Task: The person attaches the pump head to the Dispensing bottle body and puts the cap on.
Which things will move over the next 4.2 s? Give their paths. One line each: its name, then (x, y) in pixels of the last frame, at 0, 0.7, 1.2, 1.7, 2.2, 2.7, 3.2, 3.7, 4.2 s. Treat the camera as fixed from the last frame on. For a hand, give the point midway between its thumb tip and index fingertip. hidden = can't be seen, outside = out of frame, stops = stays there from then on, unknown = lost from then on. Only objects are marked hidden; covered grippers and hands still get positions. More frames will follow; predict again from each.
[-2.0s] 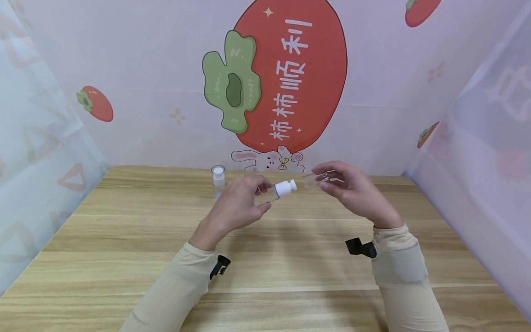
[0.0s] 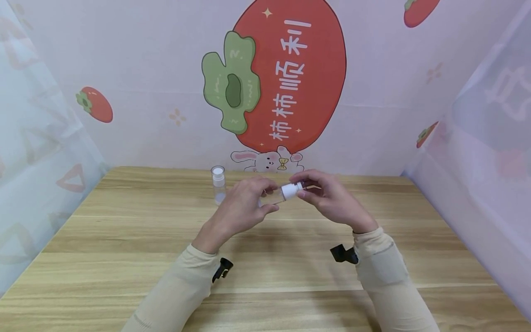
clear bottle with white pump head: (277, 195) (278, 195) (277, 196) (276, 195) (272, 197) (266, 191) (249, 181) (228, 177) (209, 178)
clear plastic cap: (298, 188) (296, 189) (294, 191) (290, 191) (286, 192) (278, 183) (256, 170) (232, 165) (210, 163)
left hand: (274, 201) (275, 201) (276, 202) (276, 201) (270, 203) (263, 197) (247, 186) (224, 180) (206, 177)

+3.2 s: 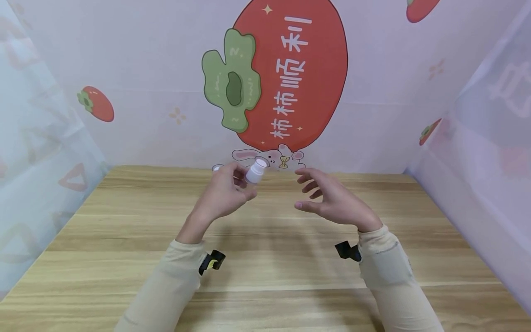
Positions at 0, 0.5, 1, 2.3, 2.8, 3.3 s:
clear bottle with white pump head: (250, 180) (229, 176) (210, 177) (196, 185) (195, 188) (194, 189)
clear plastic cap: (257, 169) (233, 163) (211, 161) (193, 171) (192, 175) (191, 176)
left hand: (248, 185) (225, 178) (206, 175) (192, 184) (190, 187) (190, 188)
right hand: (291, 190) (289, 192) (290, 194) (288, 200) stops

